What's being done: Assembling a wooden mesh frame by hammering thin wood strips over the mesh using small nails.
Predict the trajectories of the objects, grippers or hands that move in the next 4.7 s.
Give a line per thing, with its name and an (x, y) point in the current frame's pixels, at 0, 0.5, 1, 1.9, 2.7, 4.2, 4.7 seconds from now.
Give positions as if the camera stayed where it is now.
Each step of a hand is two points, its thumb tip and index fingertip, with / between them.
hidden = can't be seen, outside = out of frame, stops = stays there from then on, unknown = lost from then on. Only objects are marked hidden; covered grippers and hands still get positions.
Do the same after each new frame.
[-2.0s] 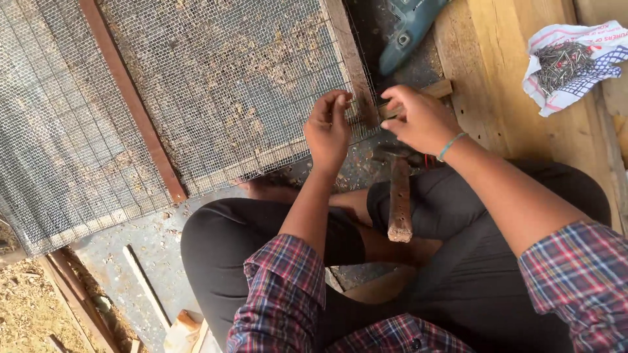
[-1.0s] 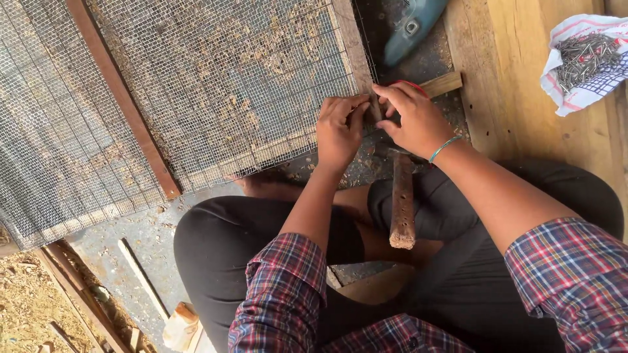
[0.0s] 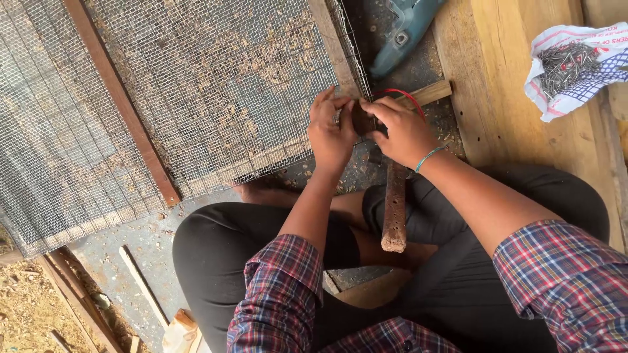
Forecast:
hammer with wooden handle: (395, 196) (395, 196) (395, 196) (395, 196) (395, 196) (401, 107) (411, 108)
left hand: (348, 103)/(346, 98) (352, 97)/(347, 98) (349, 99)/(346, 97) (356, 114)/(357, 108) (358, 116)/(350, 94) (357, 118)/(328, 84) (356, 119)/(333, 85)
right hand: (370, 135)/(362, 103) (369, 136)/(361, 103) (371, 135)/(363, 101) (369, 135)/(362, 103) (379, 152)/(408, 143) (432, 140)/(419, 100) (441, 140)/(435, 102)

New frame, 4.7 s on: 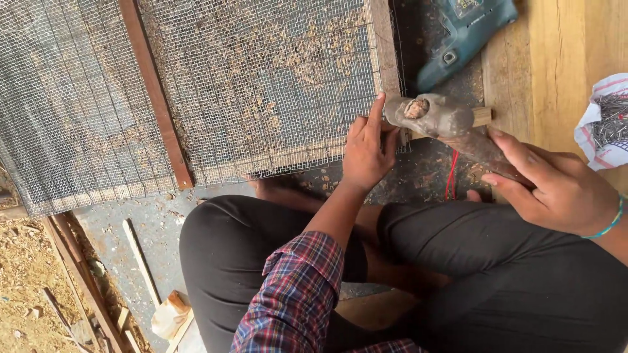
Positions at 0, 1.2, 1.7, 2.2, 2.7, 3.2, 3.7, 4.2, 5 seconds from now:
hammer with wooden handle: (473, 145) (459, 160) (457, 160) (499, 118) (498, 106) (490, 104) (493, 104) (497, 105) (486, 112)
thin grey-brown wood strip: (387, 54) (388, 50) (390, 47) (390, 35) (395, 35) (398, 37) (392, 28) (392, 30) (389, 39)
left hand: (394, 132)/(378, 95) (394, 137)/(386, 102) (396, 137)/(386, 106) (377, 115)/(368, 87) (411, 50)/(377, 5) (414, 47)/(404, 2) (408, 45)/(398, 1) (405, 44)/(391, 1) (395, 41)/(391, 4)
right hand: (490, 179)/(497, 141) (483, 197)/(484, 148) (477, 194)/(477, 146) (499, 173)/(518, 116) (500, 161)/(517, 106) (495, 157)/(511, 103) (500, 159)/(518, 100) (503, 159)/(519, 101) (494, 164)/(510, 110)

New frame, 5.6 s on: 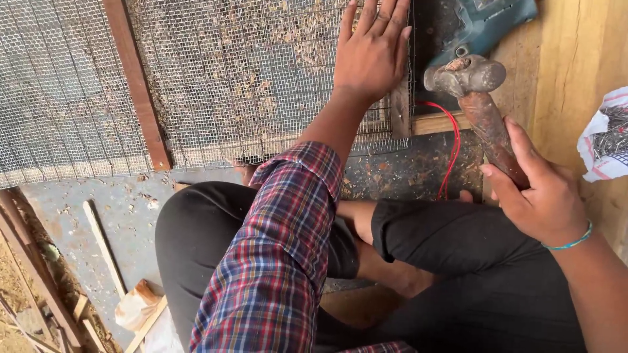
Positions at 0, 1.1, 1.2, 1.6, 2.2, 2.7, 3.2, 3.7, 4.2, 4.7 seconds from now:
hammer with wooden handle: (488, 122) (446, 161) (451, 144) (443, 151) (439, 148) (446, 144) (439, 141) (426, 214) (411, 215) (418, 216)
thin grey-brown wood strip: (400, 54) (396, 22) (395, 22) (392, 28) (388, 23) (385, 19) (384, 13) (383, 14) (378, 9) outside
left hand: (404, 31)/outside (405, 38)/outside (406, 37)/outside (400, 39)/outside (396, 43)/(395, 4) (394, 42)/(393, 2) (392, 42)/(392, 1) (388, 35)/outside outside outside
right hand: (486, 174)/(509, 121) (476, 186)/(481, 162) (478, 184)/(474, 151) (466, 183)/(466, 144) (475, 183)/(468, 150) (480, 177)/(486, 148) (464, 173)/(457, 136) (432, 236)/(424, 199) (405, 238)/(416, 207) (417, 226)/(416, 198)

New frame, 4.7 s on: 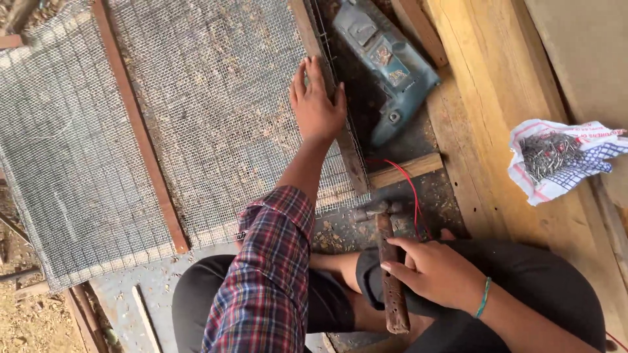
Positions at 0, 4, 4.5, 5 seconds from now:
hammer with wooden handle: (389, 257) (393, 242) stops
thin grey-brown wood strip: (330, 86) (249, 232) stops
left hand: (339, 85)/(309, 54) outside (278, 318)/(256, 286) (377, 263)/(379, 252)

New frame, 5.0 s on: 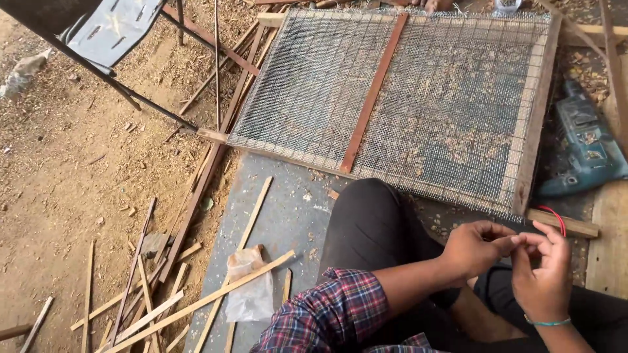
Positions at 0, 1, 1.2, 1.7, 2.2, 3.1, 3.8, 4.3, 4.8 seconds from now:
small nail: (519, 241) (504, 242) (502, 241) (500, 245) (499, 246) hidden hidden (488, 225) hidden
left hand: (516, 241)/(513, 241) (500, 231)/(499, 238) (497, 228)/(497, 234) (498, 228)/(498, 233) (499, 227)/(498, 230) (477, 174)/(479, 178) (462, 172)/(464, 174) (491, 201)/(491, 205) (491, 200)/(492, 204)
right hand: (515, 246)/(536, 224) (506, 246)/(529, 217) (503, 248)/(527, 218) (501, 254)/(522, 220) (502, 253)/(524, 227) (498, 256)/(520, 222) (525, 250)/(538, 241) (493, 238)/(525, 213) (513, 187)/(529, 170)

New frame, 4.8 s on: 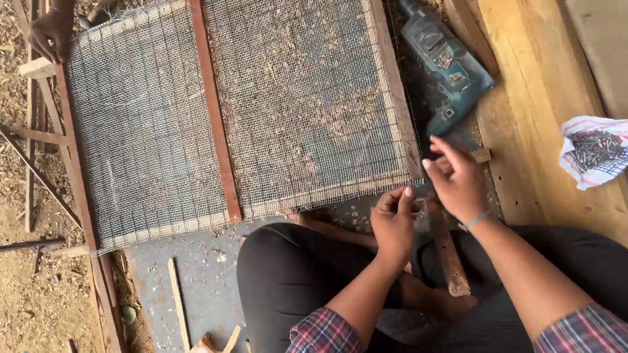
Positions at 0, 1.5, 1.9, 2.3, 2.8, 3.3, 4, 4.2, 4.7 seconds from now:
thin grey-brown wood strip: (394, 80) (399, 54) (399, 66) (405, 90) (403, 93) (403, 79) (378, 56) stops
left hand: (409, 192)/(412, 193) (379, 23)/(368, 6) (382, 27)/(367, 7) (390, 25)/(381, 17) (392, 39)/(381, 22) (374, 23)/(368, 26) outside outside outside
right hand: (424, 166)/(432, 139) (400, 126)/(403, 117) (396, 116)/(405, 89) (405, 44)/(402, 18) (404, 33)/(389, 23) (396, 41)/(386, 12) (363, 21)/outside (361, 24)/outside (360, 24)/outside

